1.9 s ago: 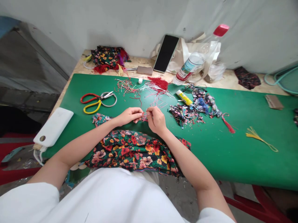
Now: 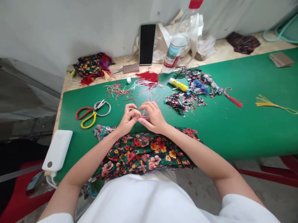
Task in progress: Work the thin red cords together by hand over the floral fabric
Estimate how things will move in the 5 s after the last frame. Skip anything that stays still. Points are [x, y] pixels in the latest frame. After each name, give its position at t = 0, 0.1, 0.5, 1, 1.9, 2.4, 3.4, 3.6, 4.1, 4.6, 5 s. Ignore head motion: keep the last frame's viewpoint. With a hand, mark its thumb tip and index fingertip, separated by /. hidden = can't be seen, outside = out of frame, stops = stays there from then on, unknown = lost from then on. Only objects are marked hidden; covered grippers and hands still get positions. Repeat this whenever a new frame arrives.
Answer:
bundle of thin red cords: [143, 116] [140, 116] [136, 113] [138, 121] [137, 123] [138, 123] [138, 124] stops
left hand: [140, 116]/[140, 118] [141, 118]/[140, 120] [131, 108]/[130, 113] [133, 107]/[132, 111] [135, 109]/[134, 113] [138, 111]/[139, 115] [137, 111]/[139, 114] [137, 112]/[139, 115] [137, 111]/[139, 114] [138, 113]/[141, 116] [139, 114]/[140, 117]
right hand: [138, 119]/[138, 113] [136, 121]/[135, 114] [139, 117]/[142, 120] [143, 125]/[149, 125] [143, 110]/[144, 112] [145, 108]/[146, 111] [143, 111]/[143, 112] [145, 108]/[145, 108] [140, 115]/[140, 115] stops

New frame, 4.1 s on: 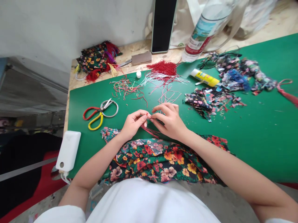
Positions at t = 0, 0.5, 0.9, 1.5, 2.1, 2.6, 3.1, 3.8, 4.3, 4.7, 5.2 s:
left hand: [148, 115]/[150, 117] [150, 118]/[152, 121] [151, 119]/[152, 121] [153, 122]/[153, 125] [151, 117]/[150, 120] [152, 117]/[149, 121] [152, 119]/[151, 122] [152, 119]/[150, 121] [152, 119]/[150, 122] [153, 119]/[150, 121] [148, 115]/[148, 118]

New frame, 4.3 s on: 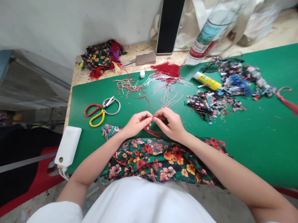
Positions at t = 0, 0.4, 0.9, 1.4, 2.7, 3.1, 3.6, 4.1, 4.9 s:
left hand: [154, 118]/[152, 121] [155, 118]/[152, 120] [151, 114]/[151, 117] [145, 108]/[144, 111] [144, 108]/[144, 110] [145, 108]/[144, 110] [145, 108]/[144, 110] [150, 112]/[151, 115] [150, 112]/[151, 115]
right hand: [154, 118]/[155, 119] [154, 117]/[156, 120] [151, 121]/[150, 116] [151, 124]/[153, 126] [153, 120]/[156, 122] [153, 118]/[155, 119] [156, 114]/[158, 115] [156, 114]/[157, 117] [155, 114]/[157, 117]

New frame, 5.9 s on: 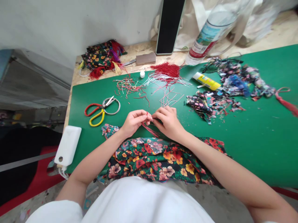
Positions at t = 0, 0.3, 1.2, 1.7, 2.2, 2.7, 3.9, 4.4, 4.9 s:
left hand: [149, 115]/[149, 118] [150, 114]/[151, 117] [150, 114]/[152, 116] [152, 117]/[152, 120] [152, 118]/[153, 121] [153, 115]/[151, 118] [154, 118]/[152, 121] [152, 115]/[151, 119] [146, 109]/[145, 113]
right hand: [151, 118]/[152, 120] [156, 113]/[156, 116] [150, 121]/[151, 123] [155, 116]/[154, 114] [154, 116]/[154, 118] [154, 117]/[154, 119] [154, 117]/[154, 120] [152, 122]/[153, 123] [150, 126]/[152, 127]

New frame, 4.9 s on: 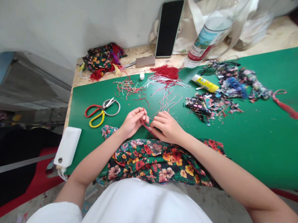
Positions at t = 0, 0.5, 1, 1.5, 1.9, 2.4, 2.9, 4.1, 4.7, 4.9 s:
left hand: [146, 111]/[145, 114] [148, 112]/[147, 115] [148, 112]/[147, 115] [148, 112]/[147, 115] [148, 112]/[147, 115] [148, 112]/[147, 115] [150, 116]/[151, 119] [149, 114]/[151, 117] [151, 117]/[152, 119] [151, 117]/[152, 119]
right hand: [149, 127]/[152, 129] [150, 126]/[153, 127] [153, 119]/[155, 120] [154, 118]/[155, 119] [152, 119]/[154, 120] [157, 114]/[158, 116] [154, 116]/[155, 119] [152, 119]/[154, 121] [151, 120]/[152, 122] [154, 119]/[153, 120]

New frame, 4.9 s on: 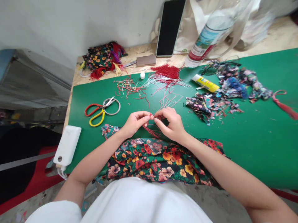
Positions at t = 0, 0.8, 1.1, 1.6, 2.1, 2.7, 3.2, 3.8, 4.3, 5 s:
left hand: [151, 116]/[152, 118] [153, 119]/[153, 122] [153, 117]/[150, 120] [152, 117]/[150, 121] [153, 118]/[151, 121] [151, 115]/[150, 118] [145, 110]/[145, 112] [146, 109]/[145, 112] [147, 110]/[146, 112] [151, 116]/[152, 120]
right hand: [154, 118]/[154, 119] [154, 117]/[155, 119] [153, 118]/[154, 121] [153, 118]/[155, 120] [154, 117]/[155, 120] [151, 123]/[152, 121] [148, 126]/[152, 127] [148, 128]/[156, 129] [154, 116]/[155, 117] [156, 115]/[157, 117]

